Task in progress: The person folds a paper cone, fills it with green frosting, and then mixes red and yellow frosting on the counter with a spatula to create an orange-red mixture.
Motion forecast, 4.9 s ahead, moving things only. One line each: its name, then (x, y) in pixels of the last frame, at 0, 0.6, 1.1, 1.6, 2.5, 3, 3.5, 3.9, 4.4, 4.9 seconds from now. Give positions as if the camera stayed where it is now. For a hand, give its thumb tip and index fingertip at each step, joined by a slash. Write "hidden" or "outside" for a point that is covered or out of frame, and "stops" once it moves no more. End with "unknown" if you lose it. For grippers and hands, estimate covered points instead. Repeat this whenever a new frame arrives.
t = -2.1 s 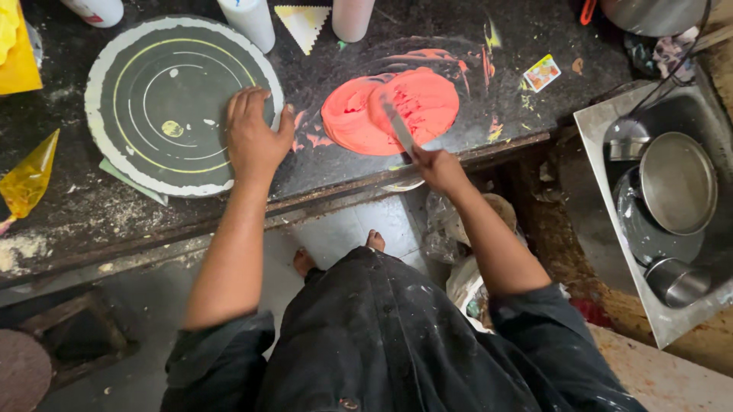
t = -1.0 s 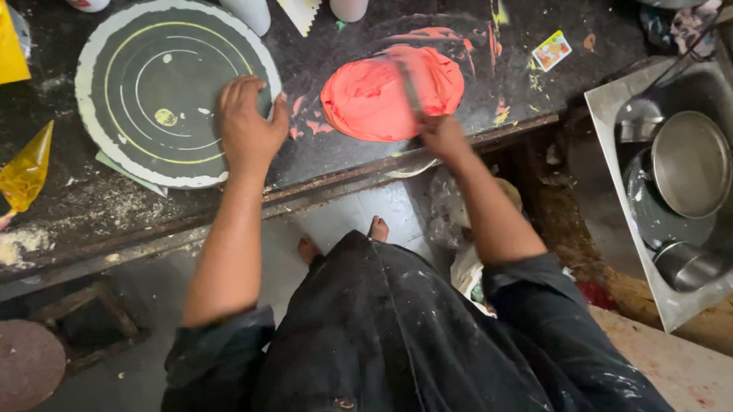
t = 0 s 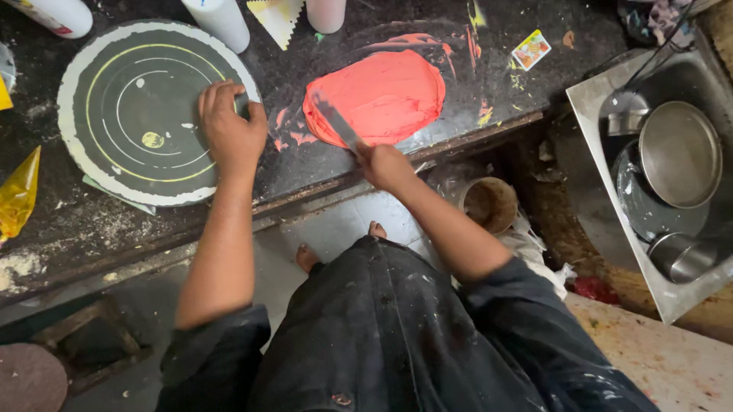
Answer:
metal icing spatula with dark handle: (346, 132) (422, 93) (480, 105) (359, 129) (325, 141) (411, 109) (423, 93) (396, 94) (341, 134) (475, 94)
left hand: (249, 102)/(240, 91) (250, 104)/(243, 92) (248, 113)/(243, 100) (236, 111)/(231, 96) (239, 115)/(235, 102) (239, 115)/(237, 102) (240, 118)/(239, 106) (242, 119)/(239, 106) (238, 118)/(236, 105) (244, 123)/(239, 112)
right hand: (367, 158)/(368, 154) (431, 127)/(429, 116) (478, 146)/(487, 115) (384, 145)/(374, 127) (347, 163)/(345, 156) (440, 138)/(422, 119) (432, 122)/(431, 115) (408, 116)/(406, 114) (369, 154)/(368, 145) (469, 137)/(476, 116)

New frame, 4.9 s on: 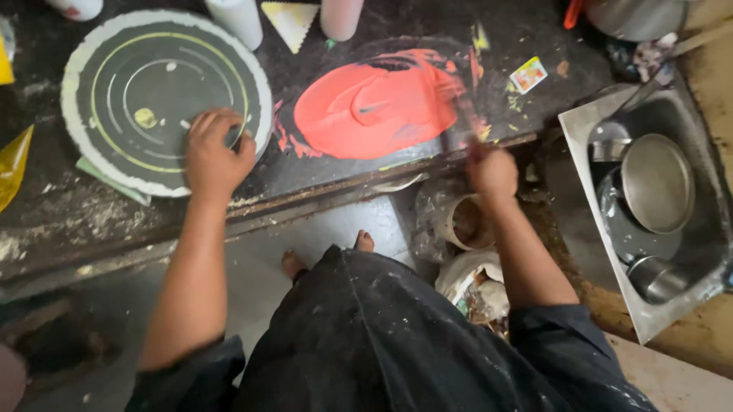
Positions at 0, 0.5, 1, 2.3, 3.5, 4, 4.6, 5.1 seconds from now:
metal icing spatula with dark handle: (468, 119) (418, 105) (351, 139) (438, 97) (400, 149) (427, 127) (417, 114) (431, 121)
left hand: (243, 133)/(239, 122) (236, 127)/(231, 117) (236, 129)/(235, 119) (236, 118)/(234, 109) stops
right hand: (461, 160)/(468, 140) (419, 134)/(413, 130) (371, 157)/(365, 139) (476, 134)/(465, 113) (429, 183)/(418, 157) (436, 163)/(430, 156) (429, 156)/(426, 128) (430, 149)/(441, 120)

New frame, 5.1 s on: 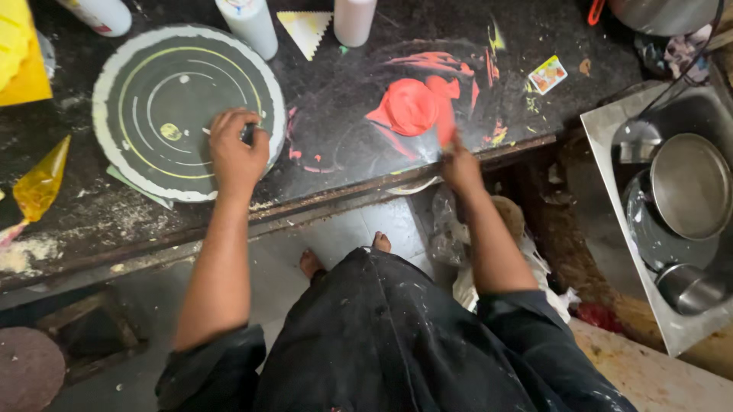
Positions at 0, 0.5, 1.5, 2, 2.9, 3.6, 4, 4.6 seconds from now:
metal icing spatula with dark handle: (447, 126) (399, 186) (491, 142) (485, 148) (424, 144) (437, 138) (397, 176) (378, 139)
right hand: (445, 154)/(456, 124) (417, 201)/(405, 190) (485, 170)/(479, 174) (468, 196)/(491, 168) (447, 201)/(433, 166) (433, 182)/(448, 155) (427, 208)/(422, 181) (430, 180)/(415, 152)

